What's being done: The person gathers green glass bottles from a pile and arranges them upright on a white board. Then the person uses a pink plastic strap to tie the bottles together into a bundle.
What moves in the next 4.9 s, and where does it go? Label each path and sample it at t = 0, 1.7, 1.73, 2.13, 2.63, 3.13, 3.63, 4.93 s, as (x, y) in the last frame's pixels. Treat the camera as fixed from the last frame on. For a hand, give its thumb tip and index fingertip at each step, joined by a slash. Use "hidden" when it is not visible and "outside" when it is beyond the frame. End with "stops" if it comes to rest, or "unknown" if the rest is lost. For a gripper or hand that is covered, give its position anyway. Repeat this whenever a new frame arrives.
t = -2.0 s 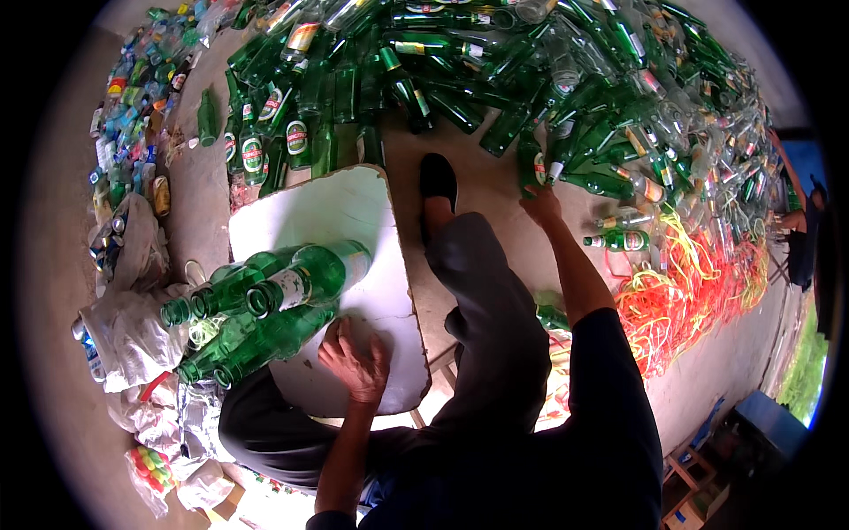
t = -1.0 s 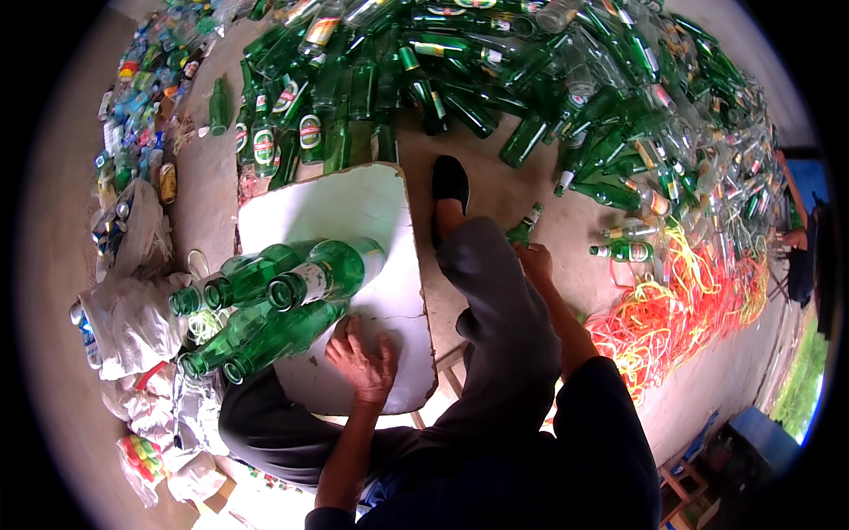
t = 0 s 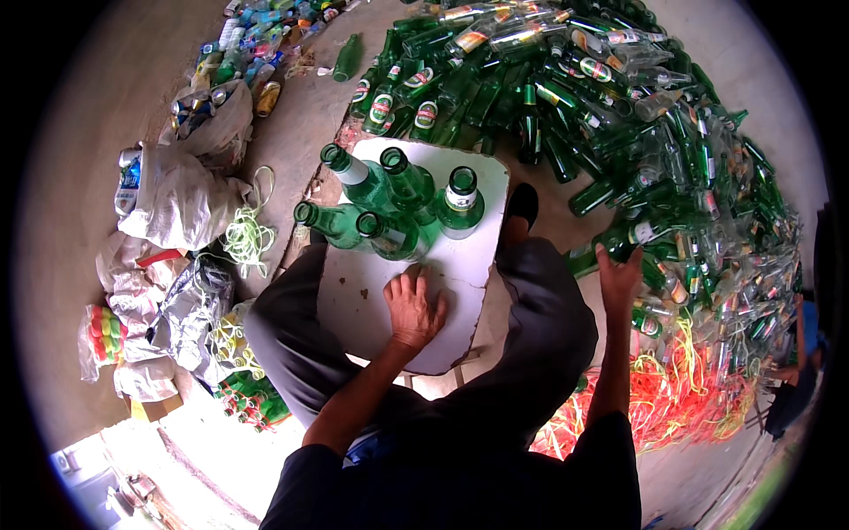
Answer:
green glass bottle: (608, 246) (449, 248) (449, 248) (443, 246) (427, 240) (443, 253) stops
left hand: (442, 296)/(427, 266) (444, 293)/(428, 263) (443, 294)/(428, 263) (441, 294)/(426, 265) (439, 292)/(420, 265) (431, 289)/(413, 265) stops
right hand: (599, 248)/(624, 245) (444, 276)/(462, 249) (443, 276)/(461, 249) (438, 272)/(455, 250) (440, 267)/(449, 252) (469, 259)/(481, 243) (577, 269)/(574, 272) (597, 309)/(608, 308)

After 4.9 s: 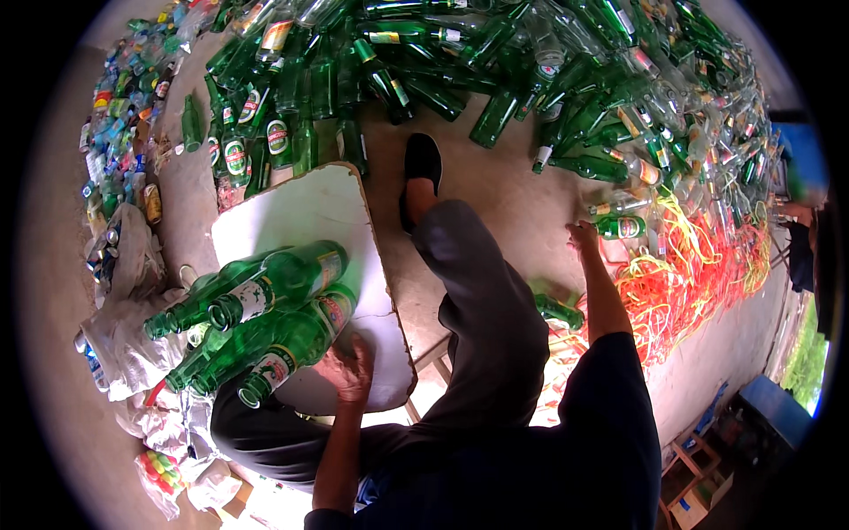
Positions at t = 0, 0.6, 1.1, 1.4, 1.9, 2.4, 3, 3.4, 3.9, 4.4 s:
green glass bottle: (617, 228) (565, 244) (571, 245) (573, 236) (512, 216) (351, 440) (275, 500) (295, 455) (288, 423) (240, 414)
left hand: (359, 336)/(323, 319) (360, 332)/(326, 316) (366, 327)/(338, 317) (367, 324)/(340, 313) (368, 325)/(342, 312) (367, 335)/(345, 318) (353, 352)/(346, 333) (379, 372)/(319, 347) (350, 374)/(300, 354) (280, 361)/(246, 366)
right hand: (563, 225)/(576, 218) (512, 267)/(515, 257) (535, 262)/(538, 256) (567, 230)/(571, 228) (557, 192)/(558, 174) (437, 361)/(427, 334) (329, 407)/(322, 397) (327, 409)/(319, 393) (390, 338)/(388, 315) (387, 348)/(398, 333)

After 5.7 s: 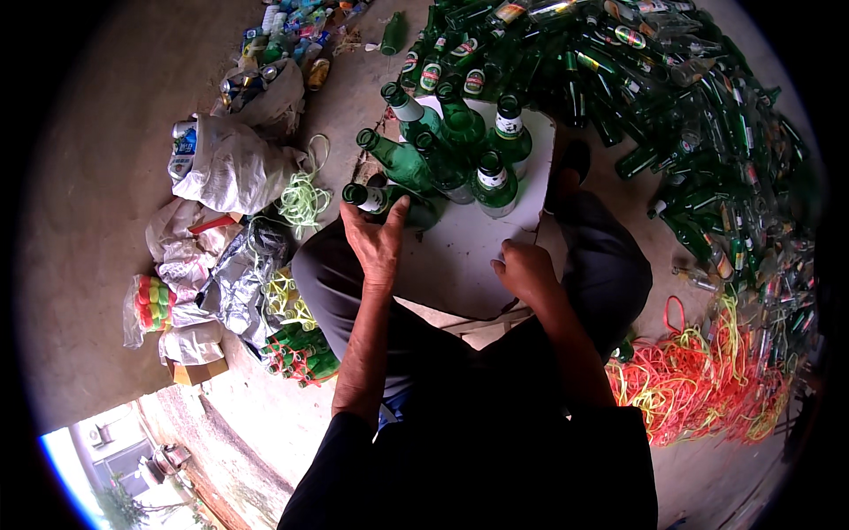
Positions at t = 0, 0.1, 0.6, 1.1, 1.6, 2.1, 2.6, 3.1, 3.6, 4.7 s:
green glass bottle: (638, 160) (638, 160) (638, 160) (638, 160) (638, 160) (638, 160) (638, 160) (638, 162) (628, 162) (487, 254)
left hand: (404, 200)/(369, 192) (404, 197)/(369, 194) (422, 216)/(375, 194) (431, 254)/(423, 251) (502, 248)/(501, 240) (504, 240)/(501, 240) (489, 258)/(498, 253) (485, 267)/(484, 264) (492, 263)/(493, 261) (524, 281)/(524, 253)
right hand: (495, 265)/(507, 258) (495, 266)/(507, 259) (494, 266)/(506, 259) (488, 268)/(498, 260) (588, 231)/(594, 219) (614, 205)/(611, 205) (626, 168)/(637, 178) (624, 168)/(630, 178) (623, 179)/(618, 178) (469, 281)/(485, 236)

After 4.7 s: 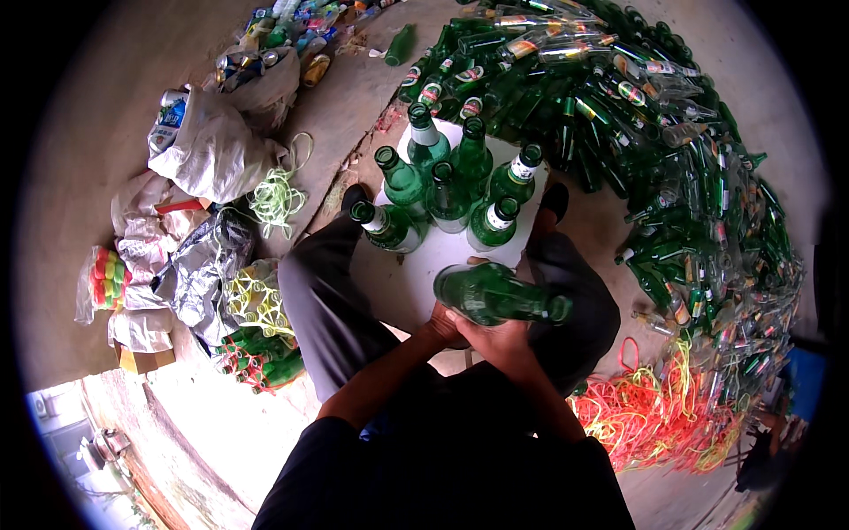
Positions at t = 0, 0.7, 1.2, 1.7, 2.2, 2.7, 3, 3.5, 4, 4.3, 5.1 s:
green glass bottle: (494, 294) (437, 249) (431, 240) stops
left hand: (494, 312)/(498, 286) (486, 320)/(486, 288) (470, 311)/(468, 280) (465, 300)/(461, 268) (465, 297)/(459, 265) (487, 299)/(485, 268) (494, 291)/(504, 260) (496, 292)/(502, 262) (497, 294)/(500, 262) (497, 296)/(500, 265) (492, 301)/(496, 271)
right hand: (452, 310)/(476, 270) (430, 274)/(453, 235) (462, 275)/(470, 260) (462, 270)/(469, 259) (464, 271)/(470, 259) (483, 265)/(488, 253) (516, 254)/(521, 240) (633, 270)/(625, 260) (580, 280)/(577, 279) (595, 270)/(602, 267) (586, 259)/(594, 254)

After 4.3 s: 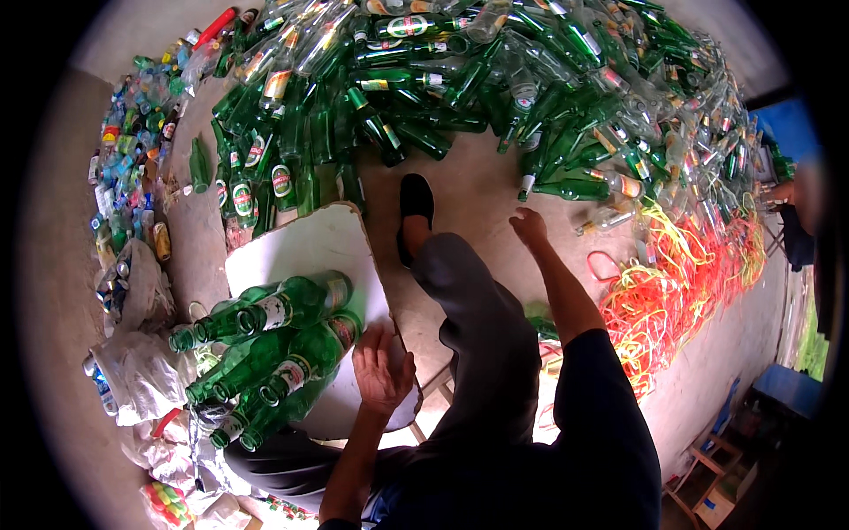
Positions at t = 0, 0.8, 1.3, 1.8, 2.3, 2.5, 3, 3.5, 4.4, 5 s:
green glass bottle: (535, 159) (527, 164) (502, 246) (509, 262) (504, 248) (476, 257) (339, 438) (318, 434) (360, 347) (360, 347)
left hand: (410, 355)/(388, 330) (411, 360)/(391, 337) (413, 355)/(393, 331) (417, 347)/(395, 322) (417, 366)/(396, 342) (417, 369)/(396, 346) (422, 378)/(410, 358) (423, 383)/(416, 365) (326, 407)/(333, 399) (245, 380)/(254, 351)
right hand: (511, 220)/(518, 208) (496, 214)/(502, 201) (490, 302)/(492, 293) (521, 260)/(527, 249) (531, 219)/(537, 203) (512, 229)/(522, 209) (375, 399)/(373, 380) (331, 416)/(321, 403) (386, 378)/(379, 342) (385, 364)/(375, 337)

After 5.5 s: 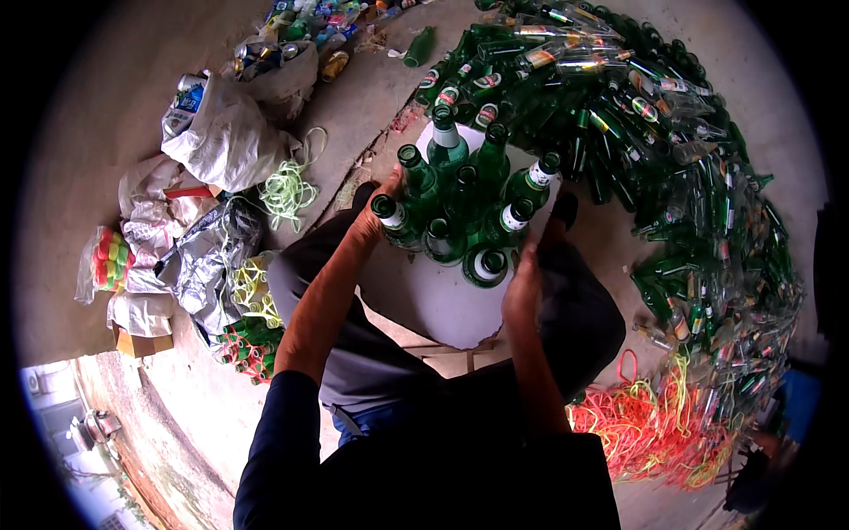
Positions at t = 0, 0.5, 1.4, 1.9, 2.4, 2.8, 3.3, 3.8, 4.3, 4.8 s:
pink plastic strap: hidden hidden hidden (567, 392) (567, 392) (567, 392) (567, 392) (567, 392) (569, 401) (650, 355)
left hand: (399, 164)/(432, 165) (414, 177)/(435, 176) (421, 152)/(449, 164) (389, 161)/(404, 165) (365, 192)/(364, 177) (342, 178)/(360, 175) (370, 198)/(378, 187) (380, 212)/(380, 196) (367, 199)/(378, 187) (368, 205)/(380, 200)
right hand: (535, 252)/(530, 233) (529, 249)/(524, 225) (537, 224)/(527, 207) (521, 221)/(522, 208) (562, 278)/(556, 256) (576, 378)/(570, 377) (530, 396)/(534, 395) (523, 383)/(525, 382) (550, 395)/(547, 392) (654, 348)/(657, 337)

